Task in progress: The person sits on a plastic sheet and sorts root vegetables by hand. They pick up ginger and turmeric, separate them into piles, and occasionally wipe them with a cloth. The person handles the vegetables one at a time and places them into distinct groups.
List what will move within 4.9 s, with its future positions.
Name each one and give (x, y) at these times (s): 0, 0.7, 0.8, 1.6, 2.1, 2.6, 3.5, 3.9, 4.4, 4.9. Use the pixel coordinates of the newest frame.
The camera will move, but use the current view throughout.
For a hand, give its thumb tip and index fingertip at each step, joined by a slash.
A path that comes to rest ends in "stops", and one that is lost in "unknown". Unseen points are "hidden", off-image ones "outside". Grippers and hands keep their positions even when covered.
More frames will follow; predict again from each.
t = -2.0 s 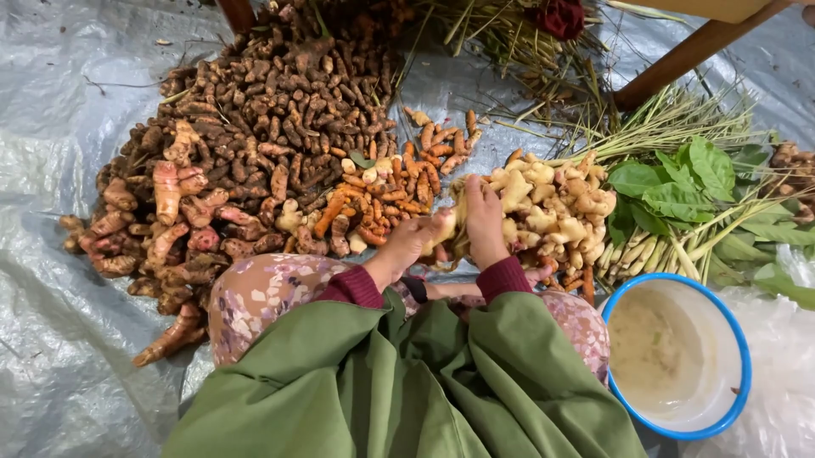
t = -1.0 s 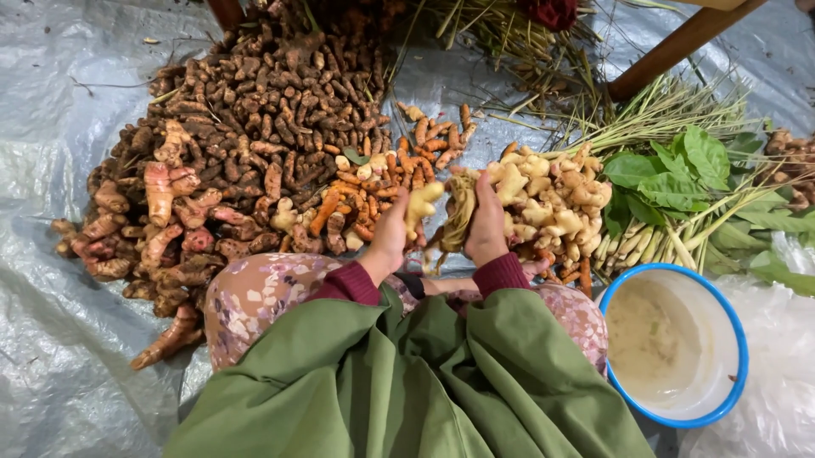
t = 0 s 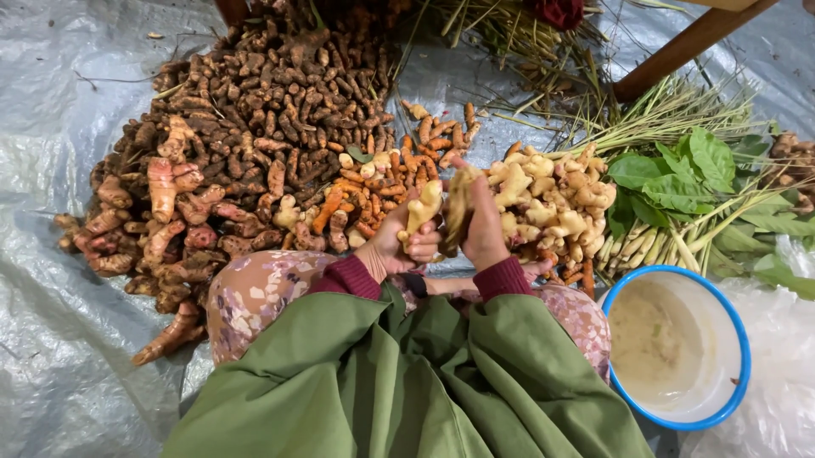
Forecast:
stained yellow-brown cloth: (457, 206) (439, 204) (451, 206) (458, 212) (447, 215) (451, 216) (448, 226) (454, 208) (418, 208) (438, 242)
pale branched ginger piece: (422, 210) (422, 223) (421, 216) (434, 210) (433, 210) (426, 205) (437, 191) (410, 185) (398, 186) (417, 197)
left hand: (415, 190)/(424, 230) (425, 196)/(422, 233) (414, 191)/(419, 210) (431, 210)/(424, 178) (439, 233)/(424, 172) (429, 220)/(398, 153) (419, 196)/(392, 150) (415, 179)/(423, 191) (382, 182)/(398, 197) (411, 197)/(415, 209)
right hand: (483, 175)/(456, 157) (430, 204)/(429, 174) (464, 177)/(461, 158) (478, 175)/(491, 162) (450, 185)/(446, 177) (446, 188)/(421, 167) (459, 181)/(451, 170) (463, 175)/(471, 157) (417, 211)/(417, 188) (441, 200)/(433, 214)

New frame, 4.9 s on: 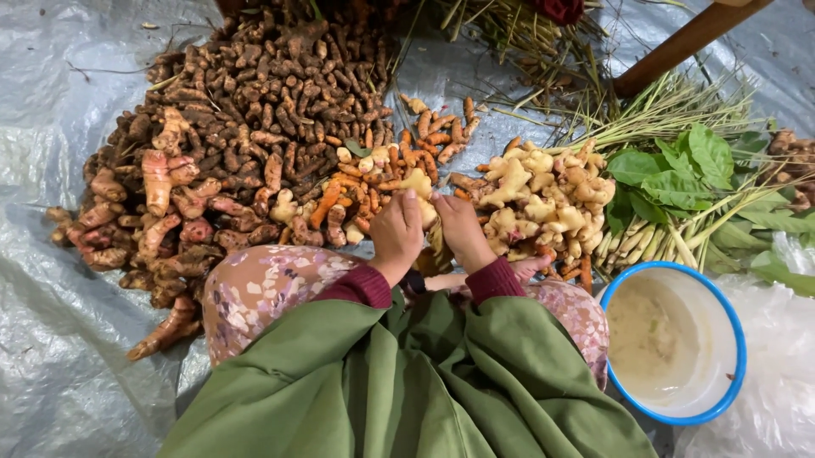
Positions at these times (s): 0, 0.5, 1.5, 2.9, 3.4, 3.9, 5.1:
stained yellow-brown cloth: (437, 239) (414, 197) (431, 194) (474, 223) (527, 206) (529, 220) (452, 194)
pale branched ginger piece: (416, 193) (398, 180) (416, 189) (446, 209) (569, 167) (576, 166) hidden
left hand: (410, 193)/(415, 206) (389, 181)/(401, 198) (410, 189)/(417, 206) (460, 233)/(439, 205) (413, 168)/(410, 162) (354, 151)/(355, 138) (391, 171)/(379, 151)
right hand: (441, 196)/(432, 211) (408, 206)/(420, 184) (435, 195)/(435, 195) (455, 197)/(454, 180) (542, 168)/(560, 164) (558, 177)/(581, 178) (462, 190)/(470, 176)

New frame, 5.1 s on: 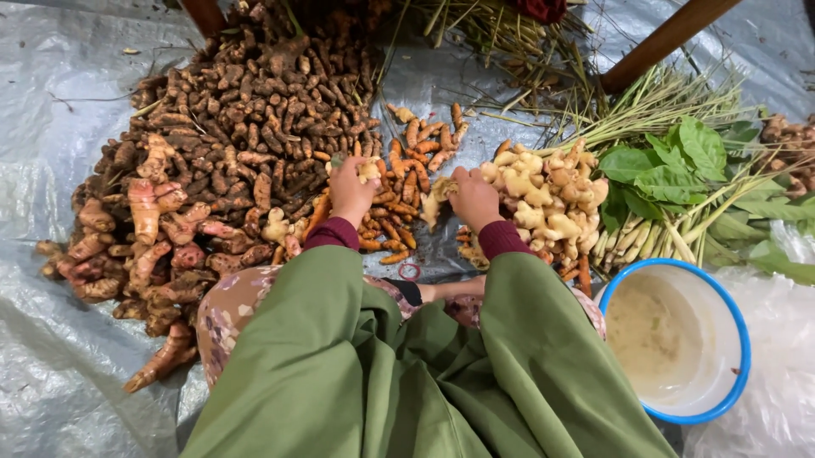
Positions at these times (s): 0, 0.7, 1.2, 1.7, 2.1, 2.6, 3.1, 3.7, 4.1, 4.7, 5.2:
stained yellow-brown cloth: (441, 201) (574, 231) (561, 234) (536, 190) (420, 207) (448, 222) (423, 198) (436, 212) (455, 213) (443, 214) (448, 215)
knobby pale ginger piece: (367, 170) (368, 147) (389, 156) (419, 184) (426, 203) (434, 226) (411, 198) (425, 195) stops
left hand: (378, 182)/(365, 163) (356, 146)/(363, 148) (379, 156)/(378, 147) (419, 189)/(422, 182) (423, 210)/(427, 225) (436, 218)/(444, 204) (399, 195)/(407, 185) (418, 208)/(431, 195) (410, 199)/(427, 178) (414, 208)/(428, 183) (425, 207)/(427, 175)
right hand: (450, 197)/(458, 182) (590, 218)/(608, 214) (580, 205)/(610, 203) (587, 166)/(562, 153) (424, 203)/(421, 182) (454, 166)/(452, 177) (414, 211)/(434, 159) (453, 183)/(449, 182) (487, 175)/(445, 171) (435, 201)/(435, 198) (467, 185)/(445, 180)

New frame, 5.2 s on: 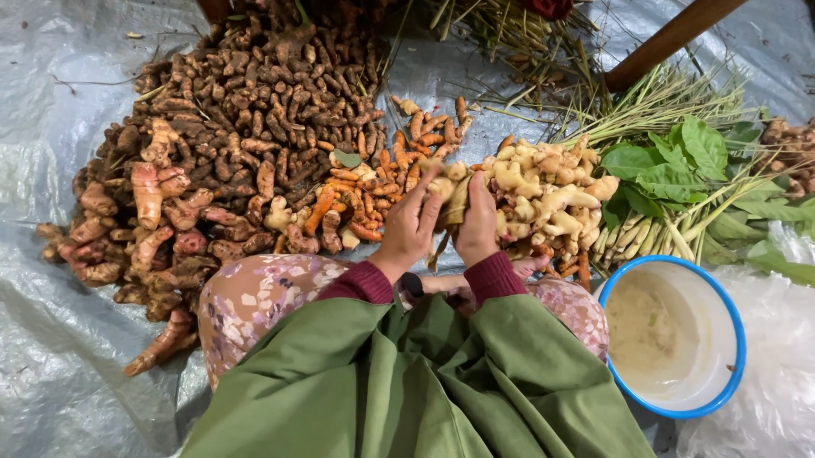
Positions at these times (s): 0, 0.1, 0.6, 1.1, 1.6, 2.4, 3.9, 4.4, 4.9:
stained yellow-brown cloth: (456, 204) (449, 173) (457, 210) (456, 186) (450, 188) (456, 190) (443, 177) (456, 190) (439, 191)
knobby pale ginger piece: (441, 182) (435, 179) (447, 200) (434, 196) hidden hidden (422, 192) (437, 199) (425, 201)
left hand: (434, 193)/(436, 162) (426, 190)/(430, 161) (451, 207)/(455, 180) (440, 211)/(440, 167) (428, 200)/(430, 163) (435, 199)/(440, 169) (409, 170)/(425, 151) (427, 186)/(441, 177) (413, 180)/(425, 174)
right hand: (476, 173)/(453, 168) (459, 174)/(454, 145) (479, 168)/(464, 179) (442, 186)/(456, 161) (435, 182)/(447, 158) (449, 175)/(452, 161) (431, 190)/(433, 149) (459, 170)/(435, 176) (432, 184)/(434, 162)

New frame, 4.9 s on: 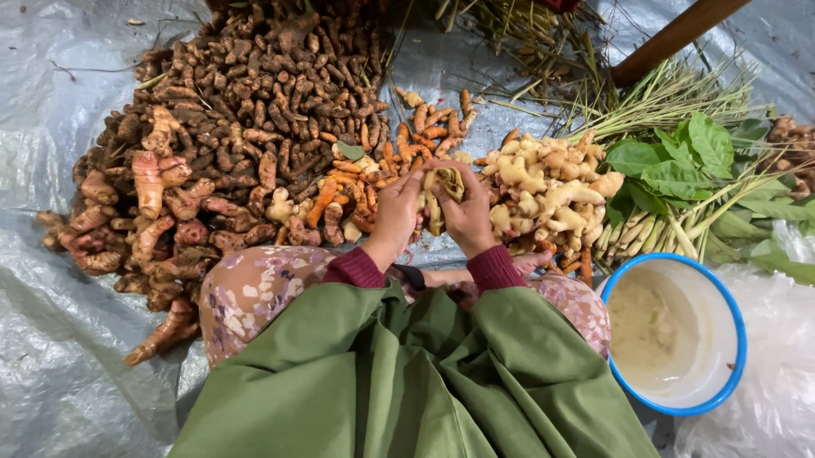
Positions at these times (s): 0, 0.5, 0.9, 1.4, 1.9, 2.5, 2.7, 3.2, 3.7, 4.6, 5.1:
stained yellow-brown cloth: (444, 188) (467, 192) (491, 182) (445, 187) (468, 195) (462, 182) (466, 211) (458, 183) (458, 188) (470, 185) (443, 173)
knobby pale ginger piece: (429, 197) (449, 192) (431, 179) (441, 185) (452, 191) (445, 195) (452, 215) (431, 193) (438, 194) (443, 185) (423, 176)
left hand: (418, 176)/(430, 170) (436, 185)/(447, 167) (417, 170)/(435, 165) (435, 175)/(443, 190) (444, 192)/(454, 214) (452, 209)/(447, 200) (455, 228)/(453, 209) (444, 209)/(440, 185) (433, 206)/(441, 188) (447, 204)/(440, 173) (422, 176)/(435, 159)
right hand: (437, 180)/(440, 159) (487, 161)/(469, 155) (535, 153)/(508, 127) (429, 193)/(432, 165) (486, 161)/(474, 165) (448, 171)/(448, 171) (461, 172)/(468, 173) (451, 190)/(457, 164) (452, 188)/(451, 175) (481, 159)/(481, 153) (443, 174)/(445, 142)

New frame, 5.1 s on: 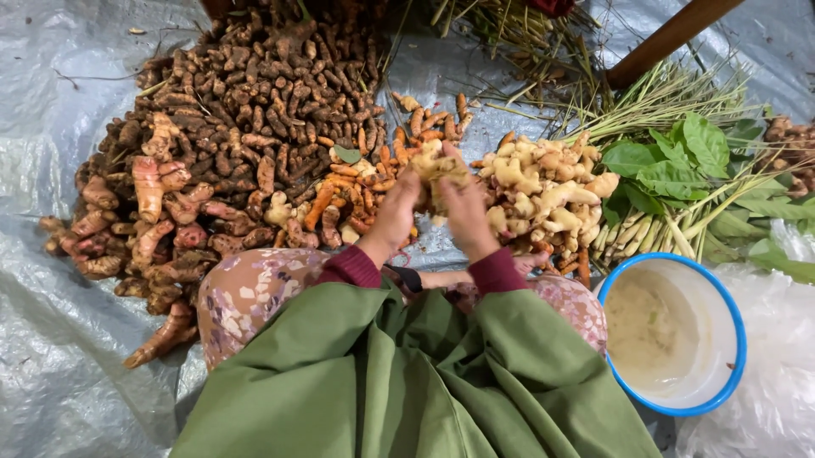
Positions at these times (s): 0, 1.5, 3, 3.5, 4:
stained yellow-brown cloth: (442, 174) (461, 180) (477, 182) (464, 172) (473, 176)
knobby pale ginger piece: (422, 178) (432, 195) (435, 190) (435, 195) (431, 171)
left hand: (421, 178)/(433, 161) (435, 208)/(435, 183) (441, 203)/(425, 151) (438, 209)/(433, 157) (408, 170)/(406, 146)
right hand: (442, 175)/(443, 145) (445, 168)/(455, 167) (479, 161)/(484, 140) (456, 164)/(462, 148) (495, 152)/(480, 137)

